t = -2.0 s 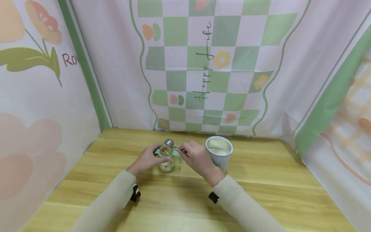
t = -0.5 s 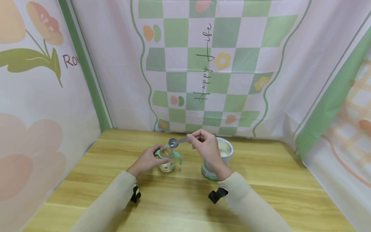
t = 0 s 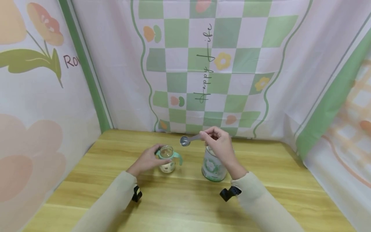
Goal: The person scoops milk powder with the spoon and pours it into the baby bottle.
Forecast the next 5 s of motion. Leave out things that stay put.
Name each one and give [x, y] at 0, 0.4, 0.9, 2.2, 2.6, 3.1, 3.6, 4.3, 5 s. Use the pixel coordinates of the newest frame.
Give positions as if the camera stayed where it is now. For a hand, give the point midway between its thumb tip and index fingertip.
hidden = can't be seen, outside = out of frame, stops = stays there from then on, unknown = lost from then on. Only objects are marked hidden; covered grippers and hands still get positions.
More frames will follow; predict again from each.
metal measuring spoon: [192, 139] [202, 136] [214, 136] [225, 147] [224, 149] [224, 150] [222, 150] [220, 150] hidden
left hand: [177, 153] [178, 148] [187, 143] [216, 148] [221, 149] [222, 148] [225, 147] stops
right hand: [209, 134] [220, 131] [234, 131] [238, 142] [235, 144] [233, 146] [232, 147] [230, 150] [226, 153]

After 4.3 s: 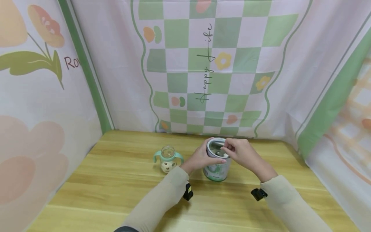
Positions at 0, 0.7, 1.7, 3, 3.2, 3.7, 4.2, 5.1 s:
metal measuring spoon: [221, 150] hidden [223, 149] [224, 145] [223, 145] [226, 145] [227, 142] [222, 138]
right hand: [231, 150] [227, 153] [235, 144] [241, 140] [242, 140] [245, 140] [246, 138] [240, 134]

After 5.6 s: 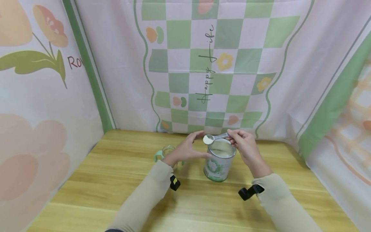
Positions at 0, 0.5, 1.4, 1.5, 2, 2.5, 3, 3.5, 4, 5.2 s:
metal measuring spoon: [217, 137] [206, 137] [187, 138] [186, 138] [180, 139] [177, 141] [175, 145] [174, 148] stops
left hand: [215, 142] [205, 140] [181, 147] [181, 148] [179, 151] stops
right hand: [235, 133] [224, 132] [204, 131] [203, 131] [197, 132] [192, 135] [188, 140] [186, 147] [189, 155] [190, 154]

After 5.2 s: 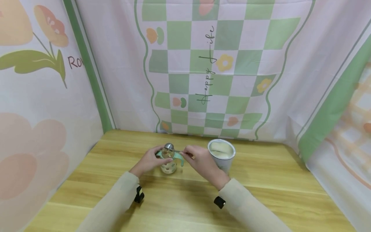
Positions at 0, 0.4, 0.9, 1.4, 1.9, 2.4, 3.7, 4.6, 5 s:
metal measuring spoon: [175, 150] [179, 146] [181, 143] [191, 141] [202, 141] [213, 139] [227, 146] [227, 149] [227, 152]
left hand: [178, 153] [178, 153] [178, 153] [178, 152] [178, 153] [181, 150] [208, 146] [222, 149] [224, 148]
right hand: [189, 155] [194, 147] [200, 141] [210, 138] [222, 138] [233, 137] [244, 142] [240, 146] [238, 148]

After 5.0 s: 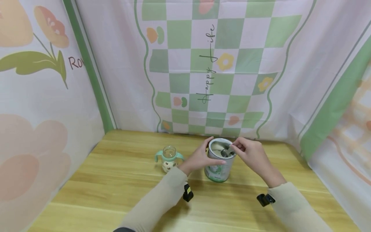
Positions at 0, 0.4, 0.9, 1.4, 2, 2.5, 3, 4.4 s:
metal measuring spoon: [228, 151] [226, 152] [223, 152] [223, 151] [223, 150] [224, 149] [225, 147] [227, 143]
right hand: [240, 148] [237, 149] [233, 151] [227, 154] [233, 145] [238, 144] [240, 144] [246, 139]

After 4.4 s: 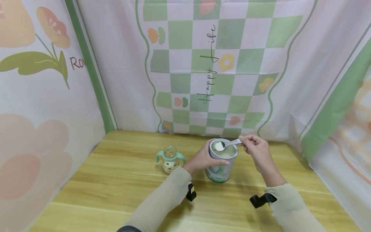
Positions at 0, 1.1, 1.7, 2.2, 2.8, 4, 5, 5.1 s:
metal measuring spoon: [228, 144] [220, 140] [211, 140] [200, 139] [187, 140] [177, 145] [177, 152] [177, 152]
left hand: [230, 149] [220, 144] [210, 143] [196, 144] [185, 151] [181, 153] stops
right hand: [247, 139] [240, 135] [231, 134] [220, 134] [205, 136] [191, 144] [189, 154] [190, 156]

